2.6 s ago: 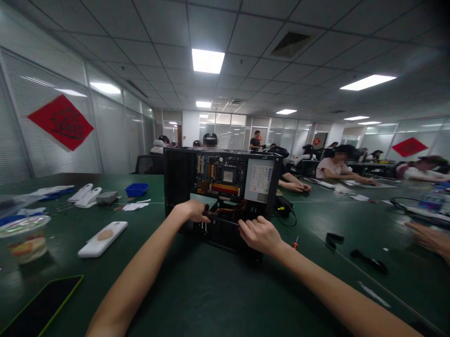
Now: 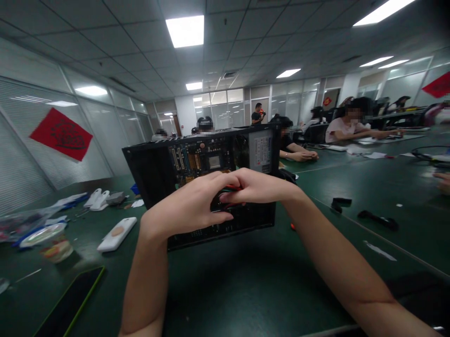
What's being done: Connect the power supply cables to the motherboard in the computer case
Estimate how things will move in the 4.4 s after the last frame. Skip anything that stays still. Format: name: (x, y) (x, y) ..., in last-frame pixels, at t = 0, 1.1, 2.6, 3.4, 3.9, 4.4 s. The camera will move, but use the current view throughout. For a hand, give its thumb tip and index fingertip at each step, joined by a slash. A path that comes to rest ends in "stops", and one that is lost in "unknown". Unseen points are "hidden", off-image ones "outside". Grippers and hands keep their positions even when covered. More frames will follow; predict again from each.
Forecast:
multicolored power cable bundle with black connector: (225, 195) (229, 180) (222, 177) (226, 178) (225, 177) (225, 173)
left hand: (232, 215)/(243, 190) (222, 209)/(227, 158) (217, 185)/(232, 153) (224, 188)/(228, 159) (221, 185)/(228, 158) (220, 178)/(226, 152)
right hand: (221, 202)/(218, 201) (225, 175)/(238, 183) (219, 185)/(210, 179) (221, 180)/(225, 182) (219, 180)/(219, 179) (220, 175)/(214, 168)

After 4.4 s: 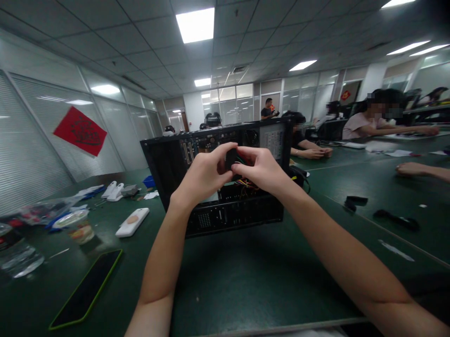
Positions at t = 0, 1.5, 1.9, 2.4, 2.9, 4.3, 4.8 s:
multicolored power cable bundle with black connector: (236, 166) (228, 178) (227, 186) stops
left hand: (231, 170)/(237, 144) (223, 174)/(227, 172) (221, 183)/(224, 182) (220, 184)/(223, 183) (220, 184)/(221, 182) (222, 185)/(218, 189) (222, 185)/(217, 187)
right hand: (231, 167)/(225, 161) (236, 176)/(229, 173) (236, 184)/(234, 182) (236, 187)/(233, 184) (236, 187)/(233, 184) (231, 181)/(230, 181) (231, 182)/(229, 181)

